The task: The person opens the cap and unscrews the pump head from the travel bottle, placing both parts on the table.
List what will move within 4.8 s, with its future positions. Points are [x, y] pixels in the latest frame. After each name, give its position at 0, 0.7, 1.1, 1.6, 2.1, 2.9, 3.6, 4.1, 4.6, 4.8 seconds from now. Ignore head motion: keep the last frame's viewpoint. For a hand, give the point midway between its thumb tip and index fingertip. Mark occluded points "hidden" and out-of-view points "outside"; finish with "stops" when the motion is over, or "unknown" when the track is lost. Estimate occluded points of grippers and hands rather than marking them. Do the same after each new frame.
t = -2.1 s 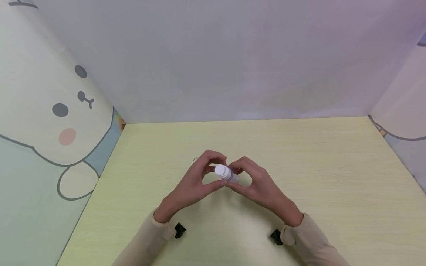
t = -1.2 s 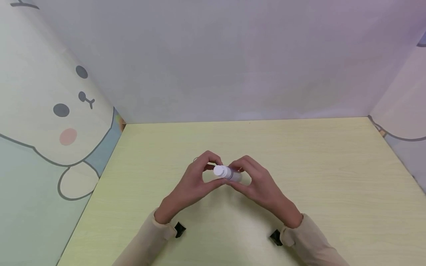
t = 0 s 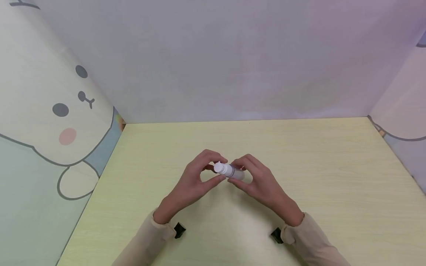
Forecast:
white pump head: [222, 168] [220, 169] [220, 169] [220, 170] [221, 169] [219, 166] [214, 160] [215, 159] stops
left hand: [226, 172] [225, 170] [225, 172] [226, 175] [224, 171] [222, 170] [216, 164] [218, 162] stops

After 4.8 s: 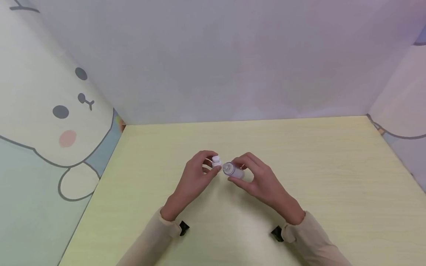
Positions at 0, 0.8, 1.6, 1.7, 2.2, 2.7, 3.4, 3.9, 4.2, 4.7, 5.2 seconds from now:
white pump head: [216, 161] [218, 163] [222, 165] stops
clear travel bottle: [234, 171] [235, 170] [235, 170] [235, 170] [235, 170] [235, 170] [237, 168] [239, 165] [241, 165] [246, 162] [249, 162]
left hand: [219, 163] [222, 164] [226, 167] [226, 167] [225, 166] [225, 166] [224, 162] [219, 166] [213, 170] [211, 176] [207, 180]
right hand: [231, 176] [232, 175] [232, 176] [232, 176] [233, 175] [233, 175] [235, 172] [237, 170] [239, 168] [245, 166] [247, 166]

